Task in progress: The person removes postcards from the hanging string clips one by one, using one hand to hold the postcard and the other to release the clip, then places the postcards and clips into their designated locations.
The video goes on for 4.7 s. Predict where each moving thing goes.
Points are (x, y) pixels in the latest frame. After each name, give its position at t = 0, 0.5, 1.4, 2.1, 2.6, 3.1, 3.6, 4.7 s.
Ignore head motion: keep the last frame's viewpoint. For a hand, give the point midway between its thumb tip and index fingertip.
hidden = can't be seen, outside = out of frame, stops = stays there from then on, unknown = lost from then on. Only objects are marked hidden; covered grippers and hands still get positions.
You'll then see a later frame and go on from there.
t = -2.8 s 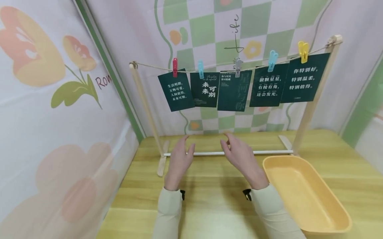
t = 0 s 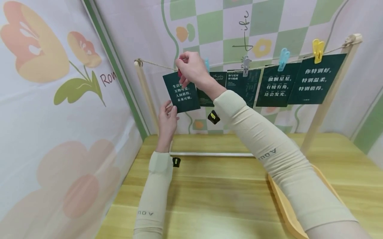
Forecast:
green postcard with four lines of white text: (182, 92) (182, 93) (180, 89) (179, 94) (177, 99) (175, 107) (172, 119) (179, 158)
red clothespin: (180, 72) (179, 71) hidden (177, 51) (192, 54) (211, 70) (229, 84) (266, 135)
left hand: (181, 103) (181, 104) (180, 101) (179, 109) (177, 115) (171, 120) (169, 132) (174, 167)
right hand: (183, 60) (183, 61) (184, 46) (184, 44) (195, 50) (214, 66) (233, 87) (269, 139)

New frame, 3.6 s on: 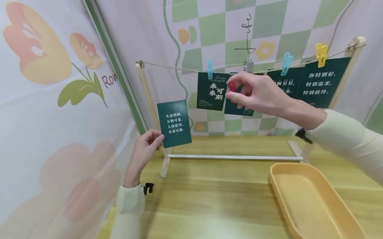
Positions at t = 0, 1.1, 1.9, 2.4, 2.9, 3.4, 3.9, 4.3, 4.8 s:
green postcard with four lines of white text: (174, 123) (182, 163) (184, 177) (182, 187) (183, 195) stops
red clothespin: (232, 89) (270, 139) (287, 173) (288, 179) (287, 178) (288, 180) (294, 183) stops
left hand: (171, 137) (177, 172) (179, 185) (179, 194) (180, 201) (177, 201) (178, 191) (179, 175) (181, 159)
right hand: (236, 92) (272, 143) (290, 178) (298, 185) (298, 183) (299, 183) (290, 162) (282, 152) (271, 129)

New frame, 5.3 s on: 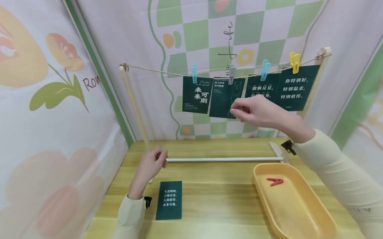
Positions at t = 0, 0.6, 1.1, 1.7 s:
left hand: (175, 155) (179, 142) (184, 127) (185, 113)
right hand: (240, 114) (223, 91) (209, 67) (201, 62)

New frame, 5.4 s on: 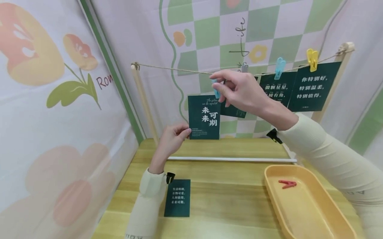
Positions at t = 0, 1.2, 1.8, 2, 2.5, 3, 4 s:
green postcard with large white characters: (204, 118) (198, 152) (189, 168) (185, 170) (181, 185) (178, 192) (180, 197)
light blue clothespin: (216, 88) (239, 124) (250, 146) (258, 150) (267, 168) (277, 182) (283, 189)
left hand: (199, 132) (191, 164) (184, 177) (180, 181) (176, 193) (175, 200) (174, 205)
right hand: (219, 84) (242, 123) (255, 146) (263, 151) (271, 170) (283, 185) (291, 192)

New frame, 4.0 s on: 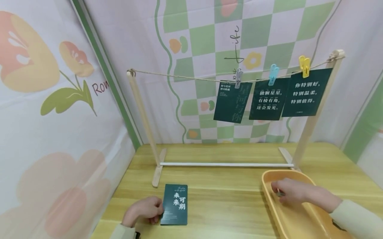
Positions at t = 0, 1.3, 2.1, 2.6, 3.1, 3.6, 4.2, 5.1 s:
green postcard with large white characters: (175, 204) (172, 213) stops
green postcard with faint outlined characters: (232, 102) (232, 102) (232, 102) (232, 102) (232, 102) (232, 102) (230, 103) (226, 106)
left hand: (170, 212) (178, 179) (200, 158) (206, 140) (218, 131) (221, 122) (224, 114) (226, 120)
right hand: (288, 197) (273, 151) (267, 111) (258, 92) (252, 72) (249, 71) (245, 70) (243, 72)

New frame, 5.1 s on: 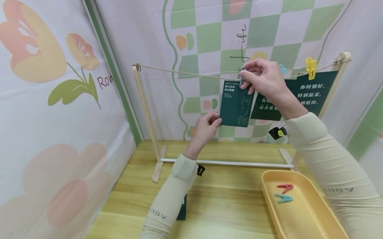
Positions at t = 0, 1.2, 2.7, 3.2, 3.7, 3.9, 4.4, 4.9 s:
green postcard with faint outlined characters: (237, 104) (232, 108) (214, 122) (198, 128) (193, 139) (190, 147) (185, 162) (179, 176)
gray clothespin: (242, 78) (250, 70) (259, 106) (262, 128) (265, 148) (266, 155) (273, 168) (280, 182)
left hand: (230, 118) (224, 124) (209, 138) (195, 145) (188, 155) (185, 162) (180, 178) (174, 191)
right hand: (249, 71) (257, 66) (265, 109) (268, 130) (269, 151) (271, 158) (275, 171) (282, 186)

